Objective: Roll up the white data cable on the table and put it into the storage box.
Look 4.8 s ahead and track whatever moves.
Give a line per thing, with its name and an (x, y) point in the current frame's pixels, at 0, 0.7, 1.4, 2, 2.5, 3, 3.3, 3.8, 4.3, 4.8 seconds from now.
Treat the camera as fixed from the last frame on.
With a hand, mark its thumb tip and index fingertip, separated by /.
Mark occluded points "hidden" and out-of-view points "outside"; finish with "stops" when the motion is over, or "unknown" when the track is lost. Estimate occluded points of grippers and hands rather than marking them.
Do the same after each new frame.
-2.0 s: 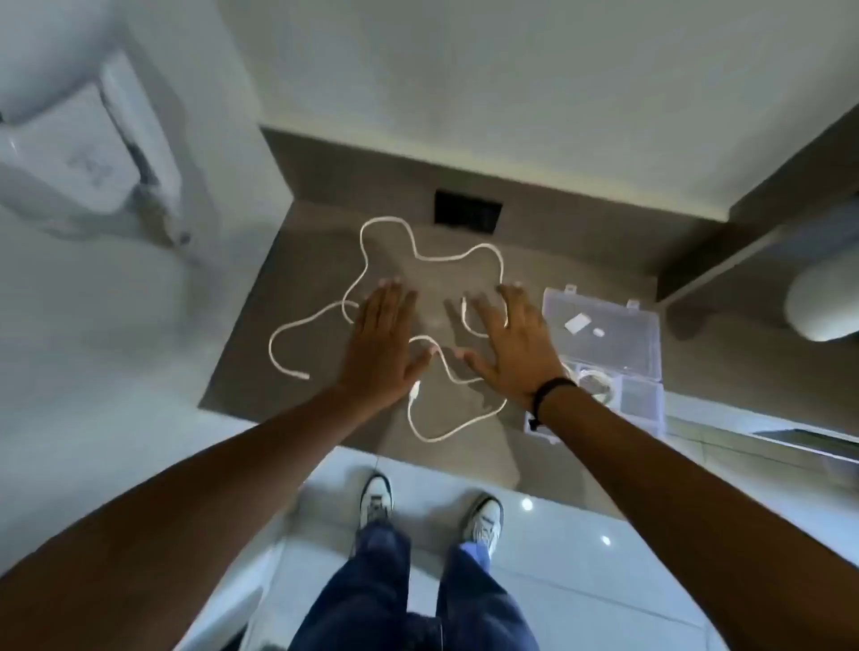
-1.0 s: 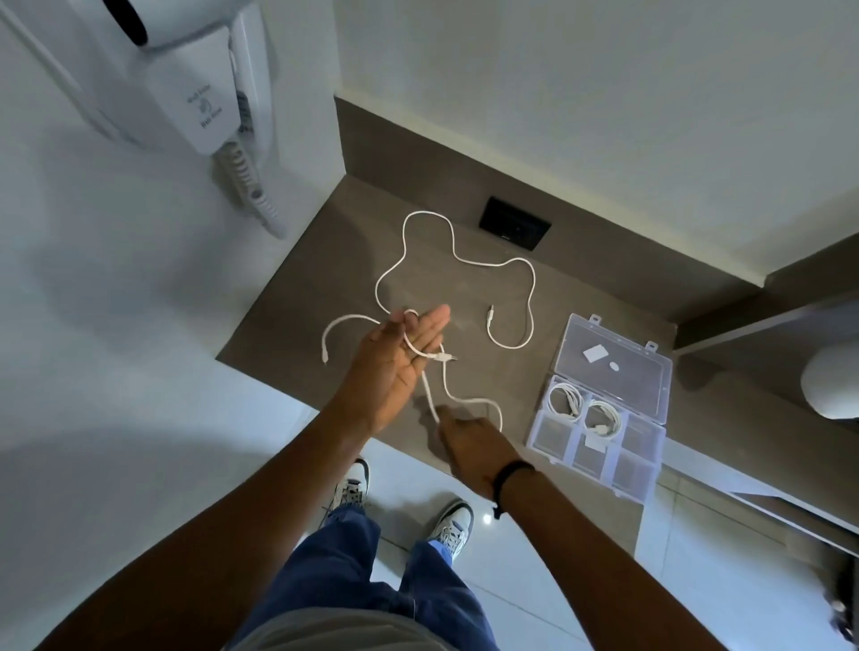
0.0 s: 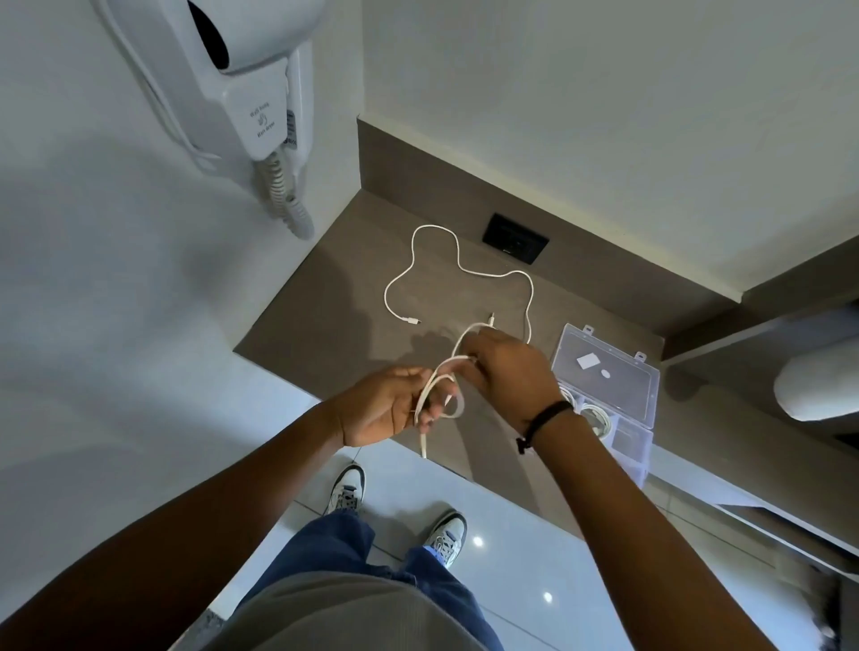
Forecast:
white data cable: (440, 387) (442, 396) (431, 397) (468, 394) (490, 414) (550, 430) (560, 432) (557, 443) stops
left hand: (431, 373)/(453, 389) (436, 379)/(453, 397) (439, 373)/(441, 392) (459, 368)/(471, 391) (481, 389)/(493, 404) (534, 413)/(530, 417) (554, 417)/(541, 418) (550, 423)/(540, 423) (549, 448)/(544, 426) (547, 445)/(540, 427)
right hand: (453, 359)/(468, 361) (461, 367)/(470, 367) (450, 385)/(438, 378) (487, 386)/(480, 381) (509, 404)/(500, 389) (559, 447)/(565, 427) (572, 443)/(571, 434) (572, 450)/(566, 445) (572, 443)/(566, 443) (563, 453)/(564, 436)

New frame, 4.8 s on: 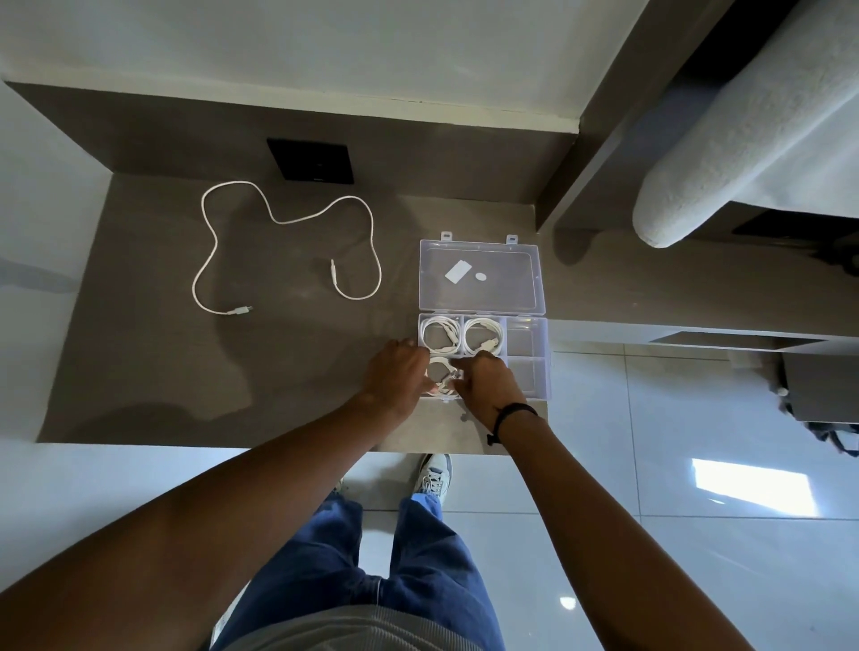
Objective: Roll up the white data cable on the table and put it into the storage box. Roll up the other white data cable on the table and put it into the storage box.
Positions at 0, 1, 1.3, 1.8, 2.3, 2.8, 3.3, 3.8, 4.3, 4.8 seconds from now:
white data cable: (278, 221) (264, 221) (271, 252) (287, 311) (255, 334) (242, 287) (272, 316) (253, 323) (287, 337) (318, 347)
left hand: (434, 382)/(422, 365) (336, 300)/(350, 302) (205, 249)/(213, 236) (224, 297)/(255, 298) (216, 306)/(226, 307) (175, 275)/(168, 276) (210, 302)/(218, 309) (227, 301)/(251, 320) (247, 318)/(251, 331) (282, 329)/(309, 337)
right hand: (452, 383)/(450, 362) (351, 278)/(357, 273) (319, 310)/(322, 304) (236, 264)/(260, 257) (228, 340)/(226, 326) (293, 375)/(280, 351) (272, 279)/(284, 286) (240, 341)/(231, 328) (299, 324)/(278, 323) (307, 347)/(306, 334)

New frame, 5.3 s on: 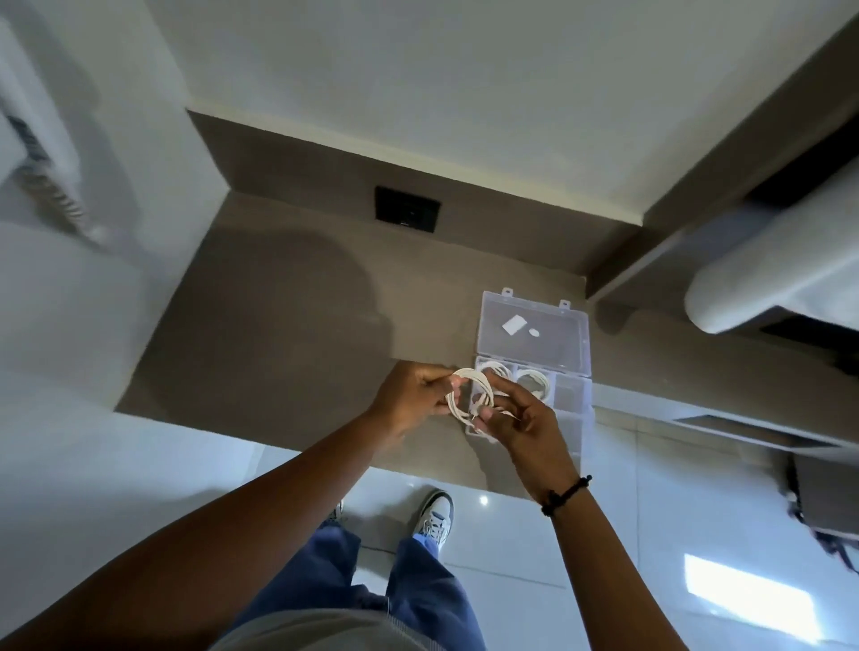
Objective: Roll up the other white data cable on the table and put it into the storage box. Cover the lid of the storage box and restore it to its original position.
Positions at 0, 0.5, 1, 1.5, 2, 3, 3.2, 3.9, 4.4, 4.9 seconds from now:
white data cable: (471, 396) (532, 420) (527, 425) (522, 421) (524, 423) (516, 417) stops
clear plastic storage box with hinged lid: (533, 369) (533, 369) (533, 369) (533, 369) (533, 369) (527, 392) (523, 399) (520, 399) (520, 396) (530, 345)
left hand: (455, 383)/(463, 378) (522, 402)/(520, 406) (525, 408)/(513, 409) (518, 403)/(515, 402) (520, 427)/(505, 413) (480, 333)/(485, 340) (479, 363)/(474, 357) (470, 432)/(483, 397) (476, 442)/(484, 395) (496, 423)/(485, 357)
right hand: (482, 414)/(484, 379) (544, 425)/(549, 417) (548, 423)/(547, 427) (536, 418)/(538, 414) (543, 422)/(540, 423) (597, 386)/(590, 377) (585, 394)/(581, 383) (550, 459)/(553, 414) (541, 459)/(554, 412) (529, 414)/(561, 375)

